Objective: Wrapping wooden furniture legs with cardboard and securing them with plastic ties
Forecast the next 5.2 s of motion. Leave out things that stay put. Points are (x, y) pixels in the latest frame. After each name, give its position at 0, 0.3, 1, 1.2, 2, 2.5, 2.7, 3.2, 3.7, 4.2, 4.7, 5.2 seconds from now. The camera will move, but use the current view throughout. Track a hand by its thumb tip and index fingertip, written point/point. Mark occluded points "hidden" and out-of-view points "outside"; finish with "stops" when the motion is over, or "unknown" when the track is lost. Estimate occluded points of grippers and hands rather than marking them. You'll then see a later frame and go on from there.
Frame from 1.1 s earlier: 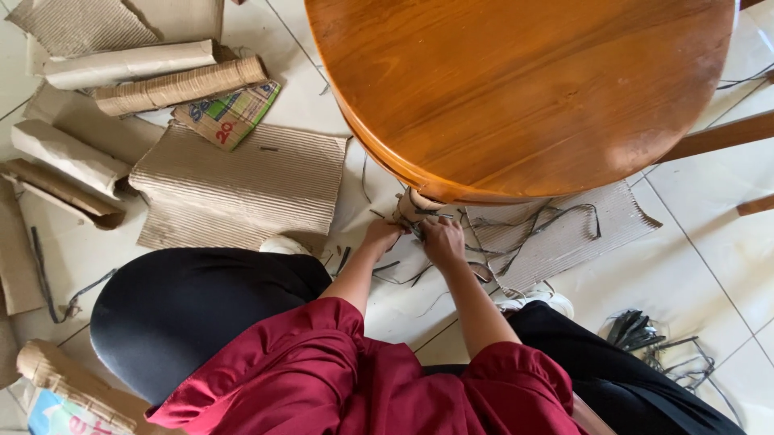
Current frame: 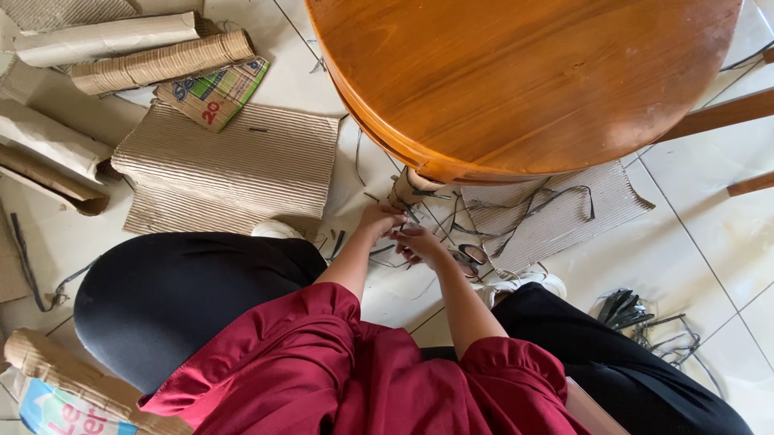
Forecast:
black plastic tie: (405, 220) (412, 218) (410, 216) (411, 217) (408, 211) (408, 212) (407, 212) (403, 211) (400, 208) (403, 204) (410, 202) (413, 197)
left hand: (405, 220)/(400, 217) (402, 220)/(397, 216) (400, 226)/(397, 220) (399, 227)/(396, 221) (400, 222)/(396, 221) (402, 224)/(398, 223) (403, 221)/(400, 224) (401, 222)/(398, 221) (396, 217)/(395, 216) (390, 207)/(387, 207) (361, 199)/(364, 202) (389, 210)/(391, 212)
right hand: (395, 235)/(396, 240) (424, 222)/(426, 212) (403, 227)/(405, 229) (406, 221)/(408, 223) (407, 217)/(411, 215) (407, 224)/(409, 226) (407, 225)/(410, 228) (409, 225)/(420, 225) (401, 218)/(398, 229) (426, 217)/(424, 220) (461, 222)/(467, 231) (421, 198)/(427, 193)

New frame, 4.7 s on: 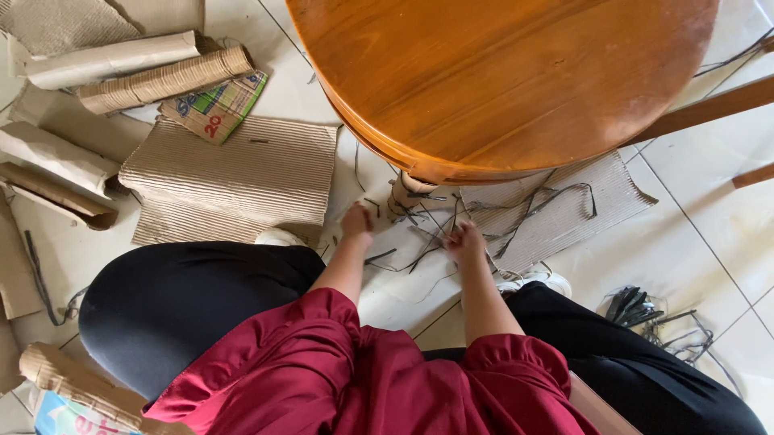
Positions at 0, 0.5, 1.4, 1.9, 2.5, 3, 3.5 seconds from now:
left hand: (361, 205)/(365, 208) (389, 216)/(392, 218) (378, 220)/(382, 221) (389, 238)/(392, 232) (392, 240)/(394, 236) (394, 248)/(394, 242) (403, 264)/(396, 266)
right hand: (462, 224)/(469, 232) (421, 202)/(427, 197) (450, 209)/(446, 210) (421, 231)/(419, 229) (416, 248)/(415, 245) (416, 238)/(415, 236) (455, 201)/(451, 209)

